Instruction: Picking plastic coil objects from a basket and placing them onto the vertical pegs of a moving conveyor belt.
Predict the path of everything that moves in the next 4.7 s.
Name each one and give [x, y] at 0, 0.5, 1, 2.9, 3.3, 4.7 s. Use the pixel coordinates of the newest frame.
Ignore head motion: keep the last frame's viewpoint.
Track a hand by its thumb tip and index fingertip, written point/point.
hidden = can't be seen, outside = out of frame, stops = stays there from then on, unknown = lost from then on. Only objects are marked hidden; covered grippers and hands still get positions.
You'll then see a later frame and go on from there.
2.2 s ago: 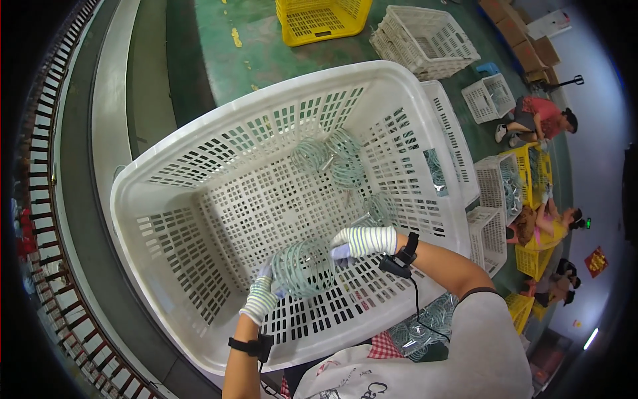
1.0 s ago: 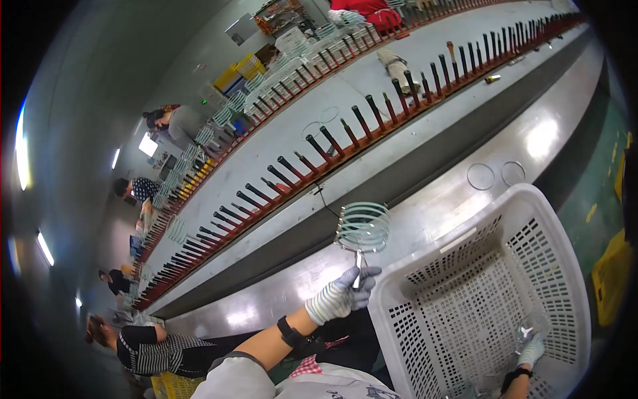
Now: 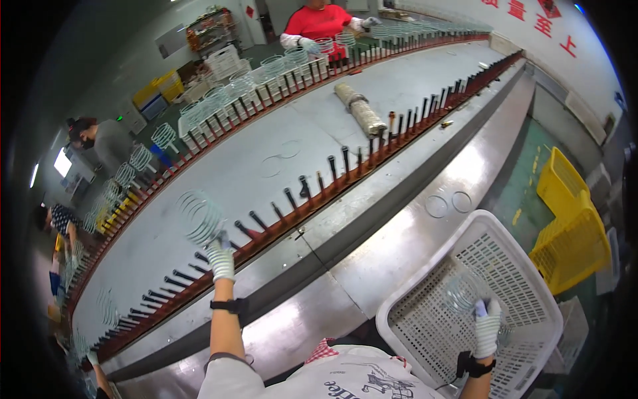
pale green coil with metal stem: [200, 217] [182, 246] [182, 246] hidden hidden hidden
pale green coil with metal stem: [463, 295] [418, 277] [377, 307] [202, 180] hidden hidden
pale green coil with metal stem: hidden hidden hidden [463, 398] [476, 383] [441, 356]
left hand: [223, 237]/[219, 230] [249, 266]/[233, 262] [360, 327]/[369, 319] [233, 204]/[225, 202] [269, 247]/[269, 238] [406, 367]/[400, 372]
right hand: [479, 303]/[479, 306] [439, 288]/[438, 289] [403, 322]/[404, 321] [386, 380]/[383, 376] [462, 389]/[461, 389] [472, 382]/[472, 378]

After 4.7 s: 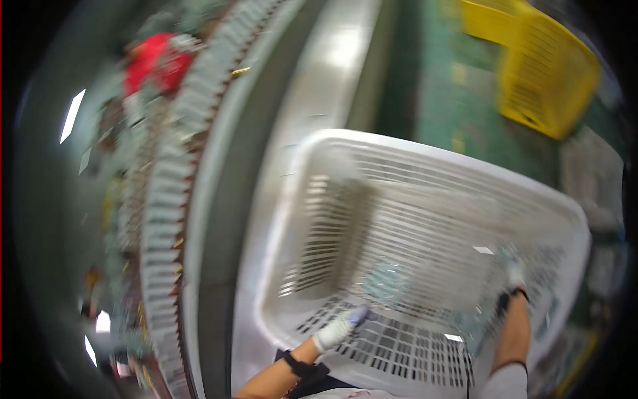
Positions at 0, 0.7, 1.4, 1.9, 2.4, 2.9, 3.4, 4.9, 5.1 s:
pale green coil with metal stem: [384, 284] [173, 261] [145, 239] [147, 273] [147, 273] [147, 273] hidden hidden hidden
pale green coil with metal stem: [506, 255] [478, 261] [356, 315] [298, 306] [283, 313] [120, 233] [133, 199] hidden hidden
pale green coil with metal stem: hidden hidden hidden hidden hidden hidden hidden [362, 369] [330, 343]
pale green coil with metal stem: hidden hidden hidden hidden hidden hidden hidden [433, 359] [438, 337]
left hand: [359, 312]/[368, 316] [212, 281]/[219, 271] [163, 250]/[159, 247] [190, 289]/[189, 284] [228, 348]/[237, 347] [146, 216]/[146, 209] [159, 205]/[163, 203] [334, 366]/[340, 356] [316, 359]/[317, 358]
right hand: [504, 258]/[502, 252] [478, 260]/[479, 256] [340, 348]/[350, 342] [260, 353]/[269, 348] [223, 364]/[230, 357] outside/[283, 392] outside [378, 379]/[380, 369] [446, 341]/[457, 336]

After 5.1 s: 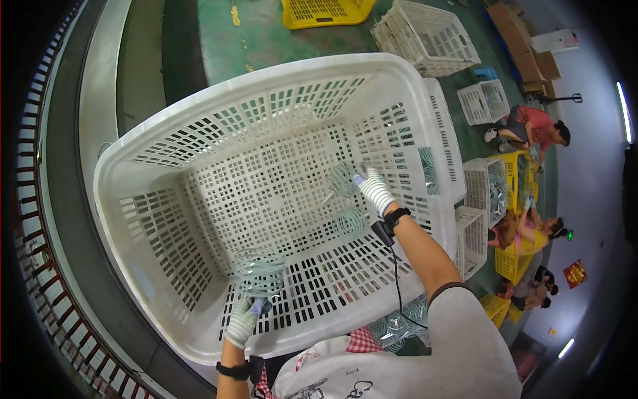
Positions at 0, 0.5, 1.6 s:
pale green coil with metal stem: [259, 273] [206, 308] hidden
pale green coil with metal stem: [344, 180] [349, 185] [234, 341]
left hand: [264, 299]/[267, 299] [231, 336]/[242, 324] [77, 333]/[67, 337]
right hand: [356, 177]/[363, 167] [352, 176]/[352, 171] [267, 344]/[266, 328]

